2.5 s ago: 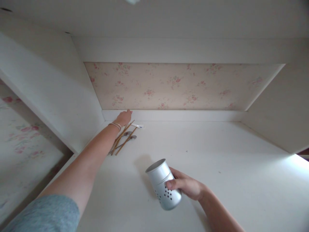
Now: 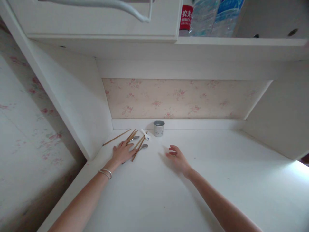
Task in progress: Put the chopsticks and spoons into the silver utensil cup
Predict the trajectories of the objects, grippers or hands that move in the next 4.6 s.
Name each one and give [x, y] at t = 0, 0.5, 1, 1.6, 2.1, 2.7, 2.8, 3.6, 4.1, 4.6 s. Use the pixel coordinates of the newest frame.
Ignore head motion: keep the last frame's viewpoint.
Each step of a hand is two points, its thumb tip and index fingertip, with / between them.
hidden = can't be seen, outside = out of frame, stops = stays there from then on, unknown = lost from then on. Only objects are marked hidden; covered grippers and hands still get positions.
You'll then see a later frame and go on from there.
left hand: [137, 149]/[134, 145] [129, 143]/[130, 139] [171, 181]/[173, 176] [171, 184]/[173, 180] stops
right hand: [167, 153]/[170, 146] [172, 165]/[171, 158] unknown

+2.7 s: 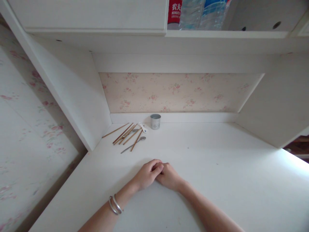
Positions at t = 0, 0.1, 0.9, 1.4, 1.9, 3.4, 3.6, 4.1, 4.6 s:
wooden chopstick: [115, 130] [115, 130] [115, 130] [115, 130] [115, 130] [125, 125] [126, 126] [122, 132] hidden

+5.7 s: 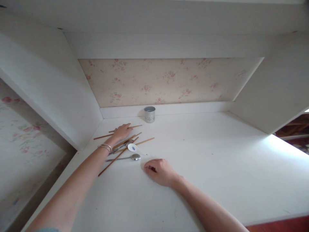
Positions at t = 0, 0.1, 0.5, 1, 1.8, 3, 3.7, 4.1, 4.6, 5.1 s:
silver perforated utensil cup: [150, 114] [150, 114] [150, 114] [153, 123] [163, 144] stops
wooden chopstick: hidden hidden hidden hidden [140, 150] [134, 143] [145, 120] [177, 114] [164, 125] [161, 126]
wooden chopstick: [117, 132] [120, 133] [115, 136] [109, 147] [103, 152] [100, 152] [99, 152] [102, 152] [104, 151] [105, 150]
wooden chopstick: hidden hidden [107, 147] [104, 158] [111, 159] stops
wooden chopstick: hidden hidden [109, 148] [103, 161] [113, 164] stops
wooden chopstick: [117, 157] [119, 155] [95, 174] [106, 173] [120, 171] stops
wooden chopstick: [138, 144] [138, 143] [145, 150] [141, 165] [138, 165] stops
white ceramic spoon: [135, 150] [136, 149] [145, 155] [144, 169] [137, 170] stops
metal spoon: [127, 158] [127, 158] [132, 162] [128, 185] [126, 178] stops
metal spoon: [122, 146] [124, 146] [111, 156] [108, 162] [119, 164] stops
left hand: [132, 128]/[131, 125] [138, 130]/[137, 127] [144, 147]/[142, 145] [137, 160]/[139, 160] [142, 150]/[143, 147] [109, 154]/[111, 153] [112, 156]/[115, 153] [115, 155]/[118, 155] [116, 155]/[119, 154] [104, 148]/[110, 146]
right hand: [148, 168]/[145, 170] [148, 168]/[145, 170] [155, 140]/[153, 141] unknown

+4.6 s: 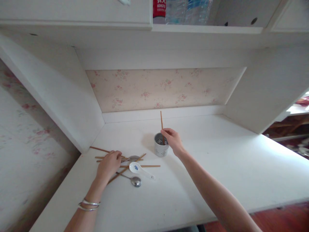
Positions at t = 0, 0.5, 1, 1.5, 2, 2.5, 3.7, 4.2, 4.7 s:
wooden chopstick: [162, 127] [160, 129] [159, 130] [159, 130] [159, 130] [159, 130] [159, 132] stops
wooden chopstick: [108, 152] [109, 152] [109, 149] [122, 121] [156, 120] [158, 126] [157, 132] stops
wooden chopstick: [101, 158] [101, 158] [101, 158] [101, 158] [101, 158] [101, 158] [101, 158] [111, 158] [112, 157]
left hand: [119, 156]/[122, 156] [108, 150]/[113, 148] [106, 148]/[107, 151] [122, 126]/[122, 124] [158, 122]/[157, 124] [161, 131]/[161, 132] [167, 153]/[159, 140] [167, 156]/[158, 144] unknown
right hand: [162, 131]/[161, 131] [163, 132]/[163, 132] [165, 139]/[164, 132] [160, 151]/[165, 135] [161, 152]/[165, 135] [161, 153]/[165, 135] [166, 148]/[165, 130] [113, 159]/[117, 156] [114, 162]/[117, 159]

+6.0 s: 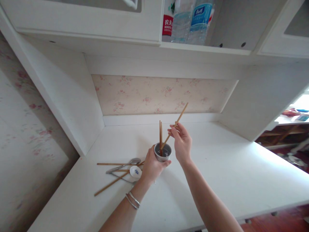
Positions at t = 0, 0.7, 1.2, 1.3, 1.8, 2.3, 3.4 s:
wooden chopstick: [175, 126] [165, 138] hidden hidden hidden hidden hidden
wooden chopstick: [117, 164] [117, 164] [117, 164] [117, 164] [117, 164] [123, 164] [151, 115]
left hand: [170, 162]/[161, 146] [170, 161]/[162, 146] [170, 162]/[162, 146] [171, 162]/[163, 146] [143, 152]/[143, 146] [113, 163]/[114, 165] [154, 127]/[152, 127]
right hand: [174, 129]/[174, 124] [167, 143]/[164, 143] [167, 144]/[164, 143] [167, 144]/[163, 143] [168, 143]/[163, 144] stops

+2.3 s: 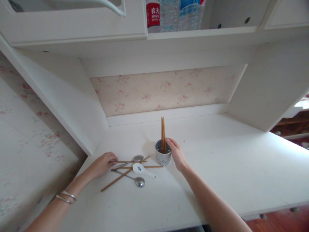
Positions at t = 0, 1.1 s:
wooden chopstick: [126, 162] [143, 113]
left hand: [116, 162]/[118, 163] [150, 124]/[149, 124]

